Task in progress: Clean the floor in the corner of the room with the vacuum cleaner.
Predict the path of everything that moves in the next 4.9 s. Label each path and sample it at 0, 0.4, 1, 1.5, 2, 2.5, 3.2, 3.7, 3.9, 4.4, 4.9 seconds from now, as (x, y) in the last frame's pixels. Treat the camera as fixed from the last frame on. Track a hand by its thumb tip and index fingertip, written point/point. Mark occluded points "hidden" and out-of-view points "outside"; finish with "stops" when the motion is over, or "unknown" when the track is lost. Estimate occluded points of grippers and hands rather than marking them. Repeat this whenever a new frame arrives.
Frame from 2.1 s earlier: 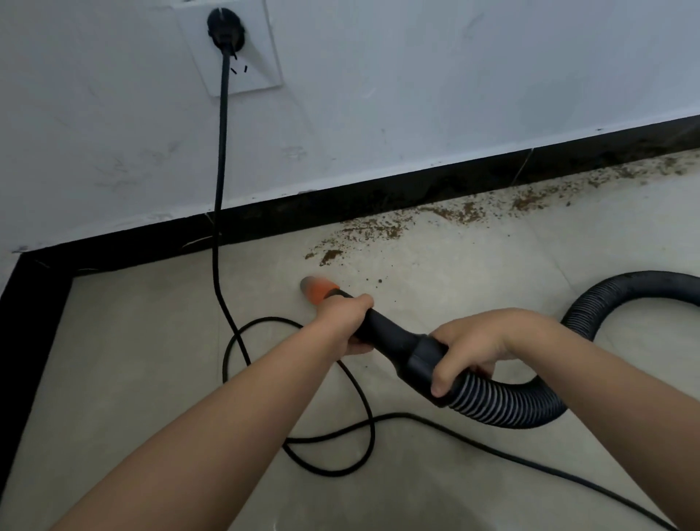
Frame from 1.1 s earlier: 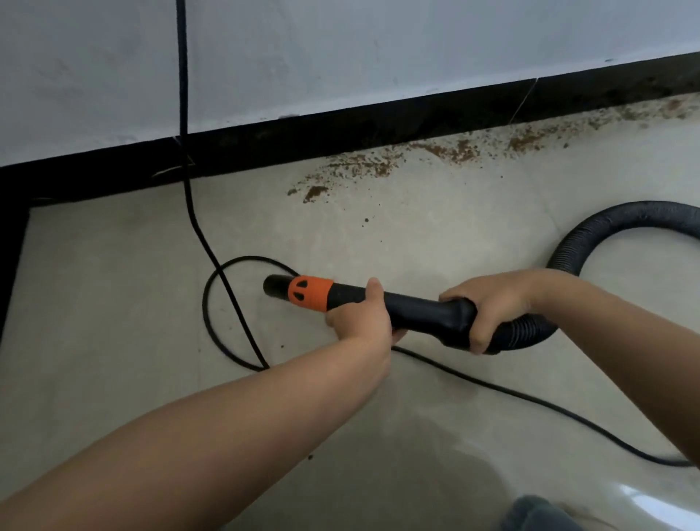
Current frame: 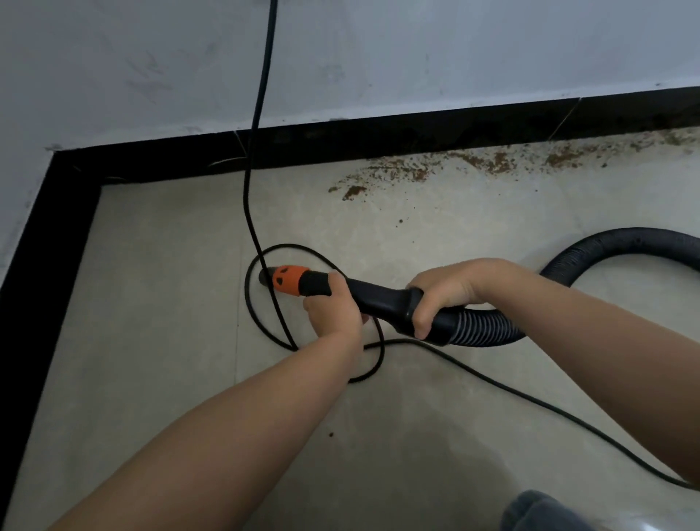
black vacuum hose with orange-collared nozzle: (385, 303) (415, 285) (501, 298) (531, 300) (458, 270) (396, 267) (392, 279) (378, 261) (392, 254) (398, 245) (389, 246)
left hand: (333, 276)/(327, 290) (365, 254)/(363, 269) (468, 253)/(446, 262) (493, 257)/(476, 266) (430, 227)/(414, 236) (376, 221)/(366, 227) (369, 234)/(357, 238) (359, 214)/(350, 220) (374, 210)/(363, 215) (384, 202)/(373, 208) (376, 193)/(369, 207)
right hand: (420, 345)/(402, 331) (451, 321)/(432, 313) (533, 358)/(518, 339) (579, 351)/(559, 342) (473, 308)/(474, 301) (392, 303)/(411, 297) (393, 317)/(409, 307) (371, 292)/(390, 284) (383, 288)/(402, 278) (393, 273)/(412, 263) (384, 272)/(409, 259)

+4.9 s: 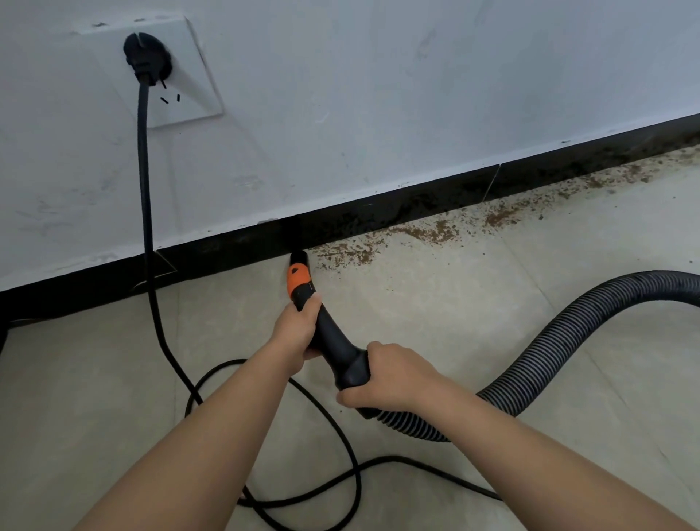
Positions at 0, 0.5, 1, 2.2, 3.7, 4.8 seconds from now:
black vacuum hose with orange-collared nozzle: (340, 351) (343, 352) (351, 349) (293, 387) (373, 338) (386, 371)
left hand: (317, 292)/(315, 303) (320, 289)/(320, 299) (326, 288)/(323, 297) (239, 341)/(229, 352) (348, 287)/(332, 293) (350, 312)/(331, 319)
right hand: (335, 393)/(362, 368) (333, 389)/(361, 365) (342, 387)/(369, 364) (291, 431)/(306, 400) (364, 376)/(393, 353) (383, 413)/(409, 385)

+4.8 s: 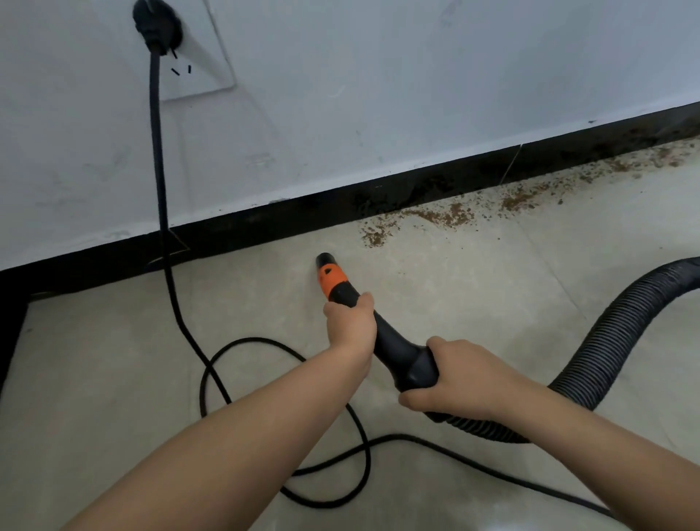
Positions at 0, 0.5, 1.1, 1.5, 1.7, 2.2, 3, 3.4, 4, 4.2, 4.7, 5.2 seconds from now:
black vacuum hose with orange-collared nozzle: (398, 353) (324, 313) (364, 332) (418, 366) (352, 378) (161, 383) (114, 356) (228, 392) (478, 353) (481, 337) (456, 304) (410, 306)
left hand: (363, 293)/(344, 300) (292, 268)/(271, 282) (321, 299)/(307, 317) (359, 339)/(333, 365) (291, 354)/(265, 385) (121, 347)/(124, 357) (63, 334)/(84, 342) (166, 372)/(175, 391) (442, 326)/(418, 336) (438, 301)/(413, 310) (425, 262)/(409, 273) (383, 255)/(375, 272)
right hand: (395, 393)/(421, 368) (315, 344)/(333, 329) (386, 370)/(373, 347) (485, 413)/(445, 404) (408, 425)/(383, 412) (139, 418)/(171, 392) (80, 391)/(111, 370) (215, 435)/(229, 410) (541, 404)/(493, 376) (508, 395)/(498, 360) (470, 346)/(482, 336) (413, 344)/(446, 329)

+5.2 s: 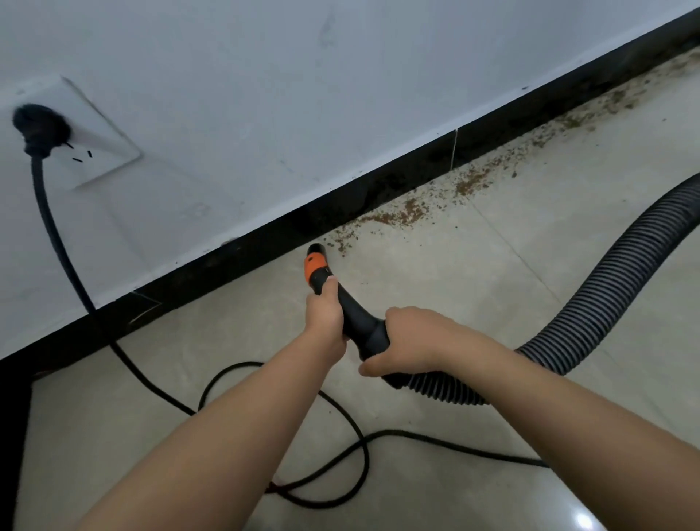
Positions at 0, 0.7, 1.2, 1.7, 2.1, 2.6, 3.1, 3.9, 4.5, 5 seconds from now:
black vacuum hose with orange-collared nozzle: (360, 324) (285, 354) (302, 352) (305, 350) (316, 345) (332, 338) (343, 333) (362, 322) (351, 347) (328, 335)
left hand: (331, 277)/(332, 292) (281, 297)/(296, 312) (296, 294)/(310, 310) (298, 291)/(311, 307) (308, 285)/(320, 302) (322, 281)/(332, 297) (331, 274)/(342, 290) (351, 263)/(359, 277) (304, 295)/(306, 308) (300, 280)/(307, 294)
right hand: (359, 367)/(386, 346) (260, 405)/(294, 372) (277, 400)/(310, 368) (282, 397)/(315, 366) (294, 389)/(327, 362) (315, 384)/(344, 358) (329, 378)/(355, 351) (348, 363)/(374, 340) (357, 390)/(373, 357) (322, 377)/(343, 351)

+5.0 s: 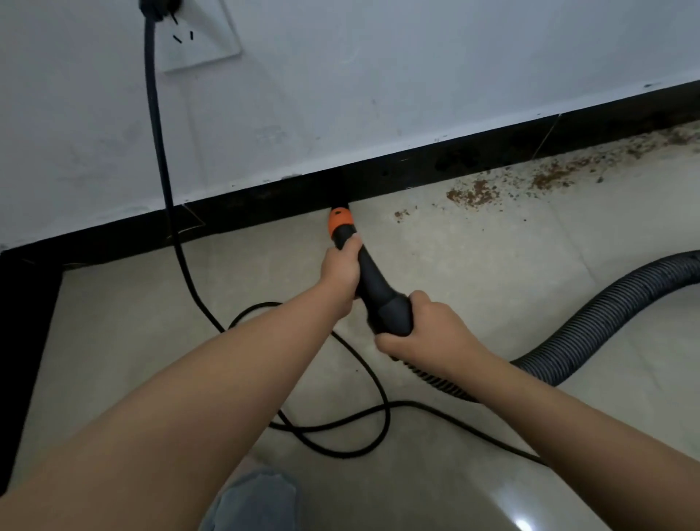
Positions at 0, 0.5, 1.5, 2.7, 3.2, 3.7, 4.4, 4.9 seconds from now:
black vacuum hose with orange-collared nozzle: (378, 296) (448, 285) (464, 319) (540, 319) (584, 311) (542, 287) (512, 277) (515, 284)
left hand: (359, 233)/(357, 250) (416, 220)/(408, 235) (424, 259)/(412, 274) (491, 256)/(465, 268) (533, 244)/(498, 256) (498, 221)/(465, 230) (481, 210)/(452, 215) (471, 219)/(444, 229)
right hand: (372, 334)/(395, 314) (443, 325)/(465, 307) (478, 367)/(499, 345) (571, 376)/(590, 362) (592, 349)/(622, 342) (543, 320)/(569, 299) (510, 313)/(541, 292) (523, 320)/(547, 299)

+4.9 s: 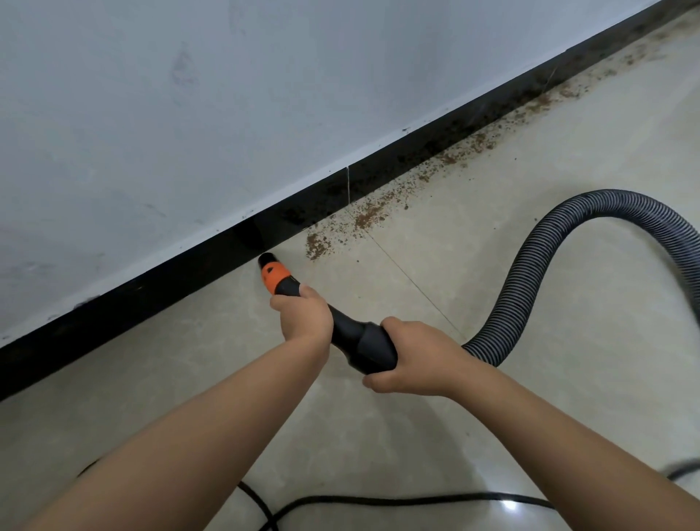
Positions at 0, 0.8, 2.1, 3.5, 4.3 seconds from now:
black vacuum hose with orange-collared nozzle: (352, 336) (372, 311) (270, 378) (334, 361) (375, 319)
left hand: (297, 285)/(281, 298) (331, 254)/(311, 262) (213, 335)/(203, 348) (283, 309)/(270, 323) (340, 264)/(329, 278)
right hand: (360, 376)/(378, 343) (366, 351)/(396, 322) (272, 423)/(293, 380) (336, 403)/(361, 365) (372, 361)/(404, 333)

